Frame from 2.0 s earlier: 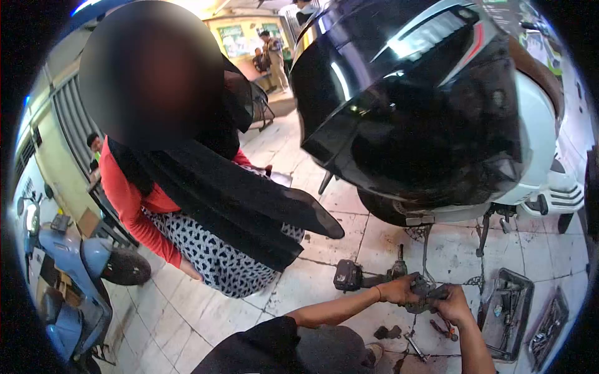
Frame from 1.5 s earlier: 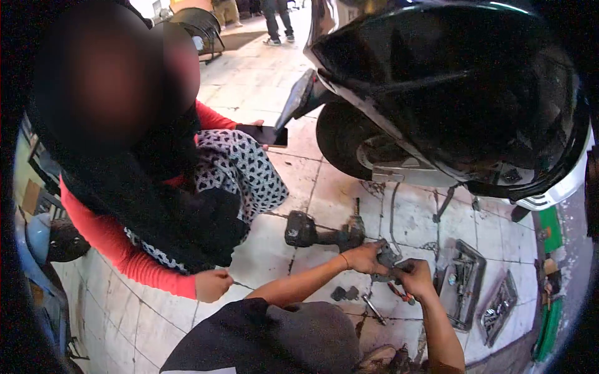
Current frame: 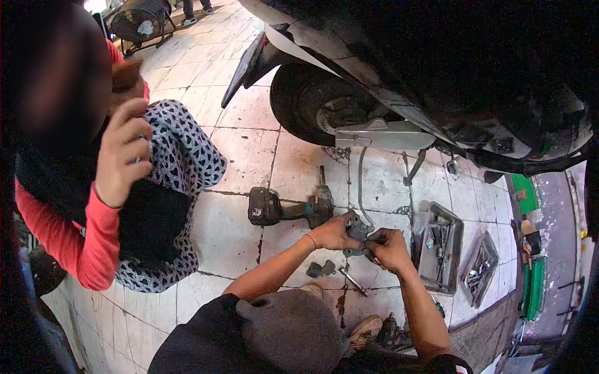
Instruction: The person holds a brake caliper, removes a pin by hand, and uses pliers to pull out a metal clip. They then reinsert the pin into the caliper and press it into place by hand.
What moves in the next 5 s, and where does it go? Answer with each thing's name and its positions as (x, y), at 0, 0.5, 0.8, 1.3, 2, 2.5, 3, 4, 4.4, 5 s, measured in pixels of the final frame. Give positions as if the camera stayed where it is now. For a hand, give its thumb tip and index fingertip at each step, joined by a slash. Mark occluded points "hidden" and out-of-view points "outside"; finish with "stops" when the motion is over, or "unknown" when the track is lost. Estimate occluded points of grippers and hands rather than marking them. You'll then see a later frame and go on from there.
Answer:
left hand: (357, 246)/(351, 213) (358, 247)/(352, 210) (357, 247)/(355, 215) (356, 246)/(350, 211) (354, 242)/(352, 213) (354, 237)/(357, 219) (360, 228)/(360, 227) (357, 216)/(359, 215) (361, 219)/(359, 215) (364, 229)/(357, 218)

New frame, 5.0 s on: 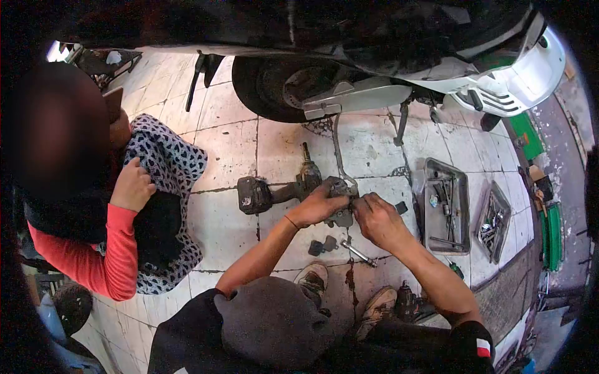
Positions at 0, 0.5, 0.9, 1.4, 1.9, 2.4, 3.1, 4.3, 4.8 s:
left hand: (347, 196)/(341, 187) (348, 199)/(344, 184) (339, 193)/(340, 179) (341, 196)/(340, 184) (343, 181)/(347, 178) (346, 179)/(349, 174) (345, 197)/(344, 173) (332, 204)/(335, 174) (337, 205)/(342, 177)
right hand: (359, 211)/(360, 205) (363, 215)/(359, 205) (356, 209)/(357, 203) (356, 209)/(358, 204) (371, 208)/(365, 198) (371, 204)/(366, 194) (356, 214)/(357, 210) (360, 207)/(361, 199) (359, 207)/(365, 188)

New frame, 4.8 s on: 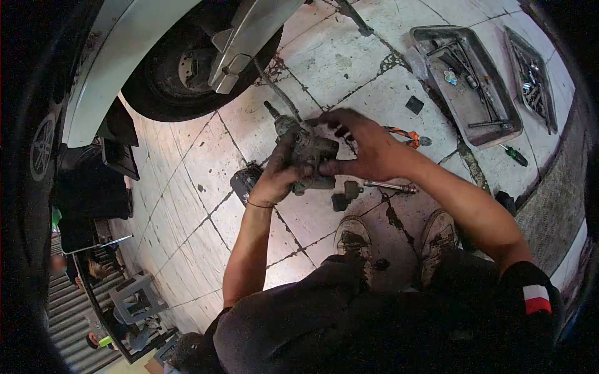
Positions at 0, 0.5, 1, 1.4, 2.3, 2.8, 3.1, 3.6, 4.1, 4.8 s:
orange-handled pliers: (408, 138) (408, 138) (408, 138) (391, 135) (249, 134) (243, 143) (256, 138) (272, 130) (258, 141) (249, 151)
left hand: (306, 169)/(303, 124) (300, 169)/(305, 141) (308, 168)/(313, 142) (304, 178)/(305, 150) (293, 167)/(306, 147) (298, 169)/(302, 144) (302, 165)/(305, 145) (299, 156)/(313, 147) (287, 155)/(312, 144) (293, 153)/(312, 143)
right hand: (328, 160)/(325, 129) (336, 153)/(329, 136) (333, 159)/(330, 142) (391, 146)/(383, 126) (251, 94)/(246, 108) (247, 125)/(245, 127) (253, 104)/(257, 112) (280, 99)/(271, 99) (254, 105)/(253, 116) (239, 110)/(249, 120)

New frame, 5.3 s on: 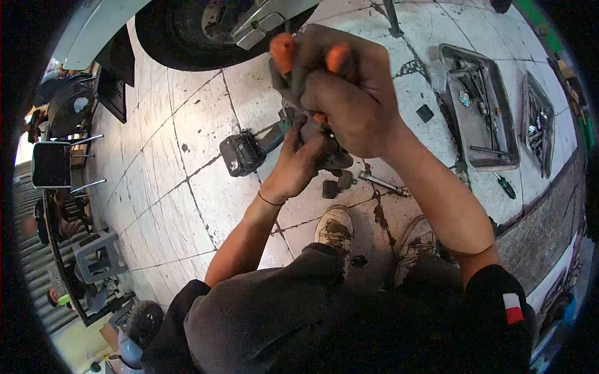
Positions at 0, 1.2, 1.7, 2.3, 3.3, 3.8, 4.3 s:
orange-handled pliers: (314, 89) (312, 82) (300, 85) (299, 90) (356, 87) (325, 87) (338, 88)
right hand: (281, 71)/(313, 87) (282, 32)/(307, 65) (262, 57)/(282, 73) (259, 71)/(278, 77) (352, 63)/(343, 68) (297, 51)/(305, 75) (322, 55)/(330, 81)

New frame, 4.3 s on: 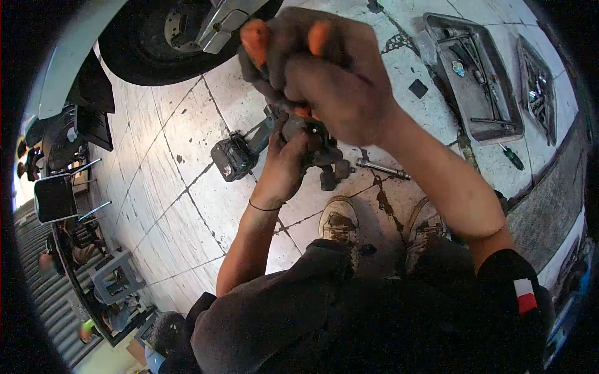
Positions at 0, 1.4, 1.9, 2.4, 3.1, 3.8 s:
grey metal brake caliper: (314, 140) (318, 125) (319, 124) (311, 128) (296, 132) (290, 124)
orange-handled pliers: (290, 84) (395, 83) (390, 89) (390, 90) (344, 95) (368, 99)
left hand: (303, 123)/(314, 115) (313, 120)/(319, 105) (303, 111)/(318, 104) (316, 126)/(319, 109) (298, 113)/(299, 105) (322, 146)/(311, 88)
right hand: (259, 51)/(282, 76) (450, 65)/(416, 43) (424, 76)/(402, 46) (425, 57)/(414, 47) (319, 103)/(329, 96) (312, 102)/(318, 88)

